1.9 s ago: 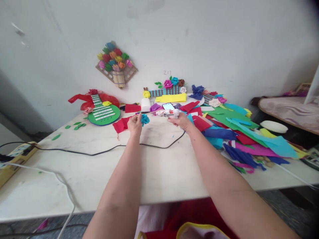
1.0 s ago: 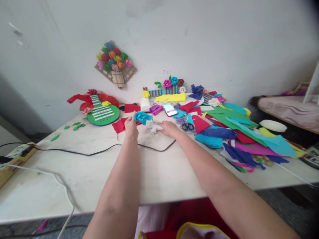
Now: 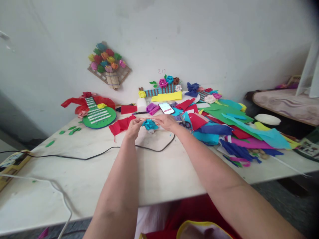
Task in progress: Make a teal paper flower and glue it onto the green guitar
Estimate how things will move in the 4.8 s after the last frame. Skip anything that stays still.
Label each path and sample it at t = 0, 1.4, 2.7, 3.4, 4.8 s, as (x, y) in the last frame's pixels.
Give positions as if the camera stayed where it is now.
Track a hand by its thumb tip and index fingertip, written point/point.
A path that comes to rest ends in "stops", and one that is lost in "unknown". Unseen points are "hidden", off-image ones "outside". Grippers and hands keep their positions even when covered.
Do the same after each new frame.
teal paper flower: (150, 124) (149, 122) (147, 120) (141, 117) (153, 126)
thin wooden stick: (149, 118) (149, 118) (151, 118) (155, 122) (156, 109)
left hand: (147, 120)/(147, 121) (149, 124)/(147, 120) (146, 123)/(143, 117) (141, 119)/(139, 116) (145, 116)/(150, 117)
right hand: (155, 121)/(151, 118) (155, 120)/(151, 117) (157, 119)/(154, 116) (158, 119)/(156, 119) (156, 118)/(160, 120)

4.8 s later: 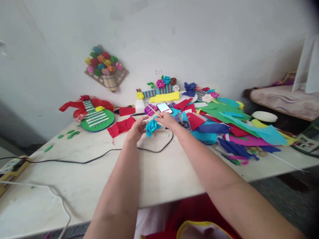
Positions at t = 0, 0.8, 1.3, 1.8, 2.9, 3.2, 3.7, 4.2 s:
thin wooden stick: (154, 110) (151, 114) (153, 119) (151, 120) stops
left hand: (144, 118)/(148, 118) (150, 124)/(149, 125) (148, 123)/(146, 124) (149, 124)/(148, 125) (149, 125)/(150, 126) (148, 124)/(149, 125) (148, 119)/(148, 123) (149, 119)/(148, 125)
right hand: (155, 119)/(159, 121) (151, 120)/(155, 123) (153, 118)/(153, 121) (154, 122)/(149, 121) stops

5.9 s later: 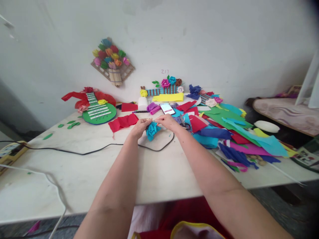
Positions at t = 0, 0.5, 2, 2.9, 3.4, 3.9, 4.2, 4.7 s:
thin wooden stick: (154, 120) (156, 120) (172, 120) (173, 121) (156, 119) (172, 121) stops
right hand: (154, 121)/(155, 125) (155, 119)/(155, 121) (154, 119)/(154, 120) (155, 119)/(151, 119) (155, 120)/(151, 119) (155, 119)/(154, 121) stops

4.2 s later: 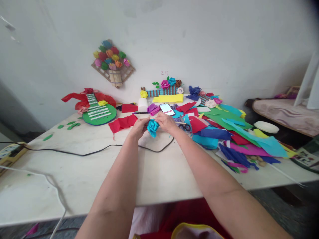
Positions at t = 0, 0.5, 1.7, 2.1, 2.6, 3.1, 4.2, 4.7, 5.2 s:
thin wooden stick: (173, 121) (173, 121) (153, 120) (153, 120) (151, 120) (150, 119) (151, 118) (151, 120) (153, 122)

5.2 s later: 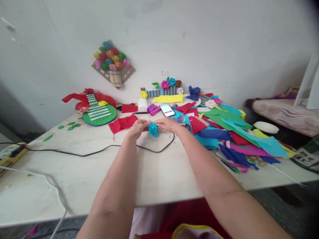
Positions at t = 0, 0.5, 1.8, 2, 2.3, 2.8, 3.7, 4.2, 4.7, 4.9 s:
left hand: (153, 122)/(150, 126) (151, 122)/(150, 124) (152, 122)/(150, 125) (153, 122)/(151, 124) (152, 121)/(150, 124) (150, 122)/(149, 124) (151, 124)/(152, 122) (151, 124)/(151, 119) stops
right hand: (156, 125)/(153, 123) (156, 124)/(151, 121) (158, 125)/(153, 122) (158, 125)/(153, 122) (157, 123)/(153, 121) (156, 124)/(152, 120) (158, 122)/(153, 119) (157, 121)/(153, 116) stops

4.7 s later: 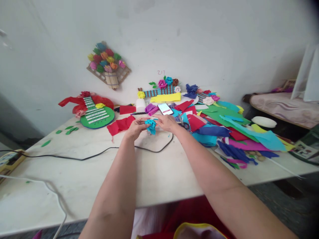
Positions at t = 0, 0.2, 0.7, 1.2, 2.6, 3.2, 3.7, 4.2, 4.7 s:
teal paper flower: (151, 125) (151, 125) (151, 125) (151, 126) (142, 119) (140, 119) (143, 121) stops
white hot glue gun: hidden hidden hidden hidden (152, 129) (163, 115) (157, 115) stops
thin wooden stick: (151, 119) (151, 119) (154, 119) (154, 120) (146, 112) (143, 113) hidden hidden hidden
left hand: (150, 125)/(149, 119) (151, 126)/(150, 119) (148, 120)/(149, 121) (148, 121)/(148, 122) (139, 114)/(139, 118) (136, 115)/(137, 118) (137, 116)/(139, 119) stops
right hand: (155, 122)/(153, 115) (156, 121)/(153, 115) (155, 121)/(152, 119) (155, 121)/(153, 120) (159, 132)/(155, 126) (163, 122)/(163, 121) (158, 122)/(157, 118) stops

